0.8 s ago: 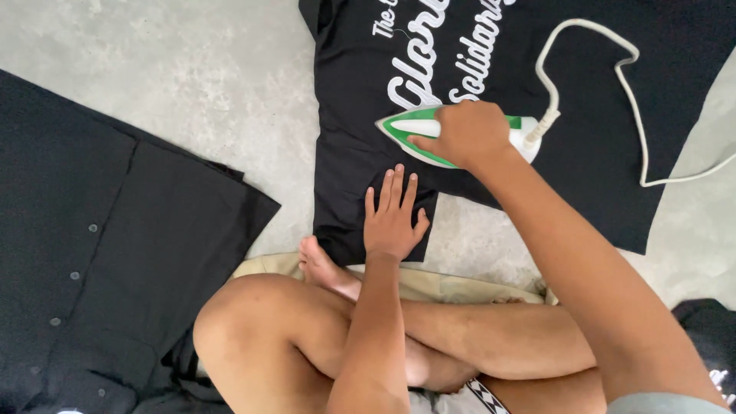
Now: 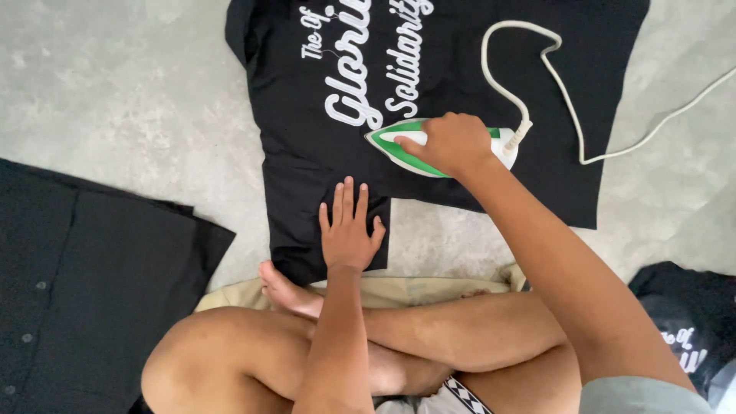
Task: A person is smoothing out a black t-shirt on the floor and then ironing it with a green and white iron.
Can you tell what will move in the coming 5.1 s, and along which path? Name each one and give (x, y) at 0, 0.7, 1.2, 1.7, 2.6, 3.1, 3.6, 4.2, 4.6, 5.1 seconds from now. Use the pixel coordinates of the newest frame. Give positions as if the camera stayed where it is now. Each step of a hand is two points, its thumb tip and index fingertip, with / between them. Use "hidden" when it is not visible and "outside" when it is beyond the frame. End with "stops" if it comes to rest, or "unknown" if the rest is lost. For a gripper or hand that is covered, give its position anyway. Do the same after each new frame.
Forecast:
green and white iron: (444, 147) (462, 167) (534, 180) (493, 171) (551, 183) (463, 146) (412, 128) (345, 103) (491, 131) (517, 176)
left hand: (376, 218)/(365, 185) (378, 218)/(368, 186) (378, 216)/(367, 185) (378, 217)/(365, 184) (434, 234)/(433, 193) (373, 218)/(364, 185) (373, 216)/(361, 183) (371, 216)/(359, 182) (370, 215)/(360, 180) (376, 223)/(365, 189)
right hand: (398, 143)/(432, 143) (417, 166)/(443, 162) (495, 176)/(522, 178) (448, 175)/(476, 170) (519, 173)/(543, 176) (415, 147)/(446, 137) (367, 128)/(400, 117) (291, 94)/(338, 101) (453, 117)/(485, 118) (475, 173)/(499, 159)

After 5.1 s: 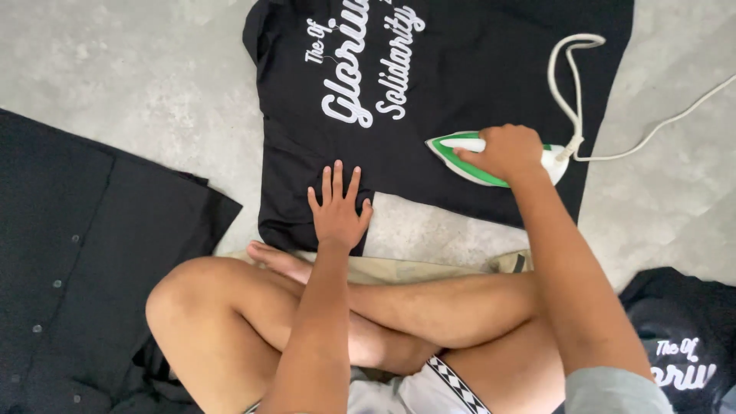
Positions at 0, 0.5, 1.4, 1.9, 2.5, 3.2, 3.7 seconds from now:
green and white iron: (497, 158) (485, 167) (406, 181) (543, 120) (594, 108) (435, 140) (336, 184)
left hand: (366, 200)/(357, 168) (296, 244)/(274, 211) (288, 207)/(248, 173) (459, 127)/(453, 93) (506, 69)/(498, 27) (353, 219)/(317, 173) (344, 259)/(323, 226)
right hand: (456, 153)/(481, 144) (481, 159)/(483, 149) (397, 168)/(394, 145) (553, 130)/(567, 133) (600, 125)/(617, 132) (421, 144)/(433, 119) (310, 180)/(315, 164)

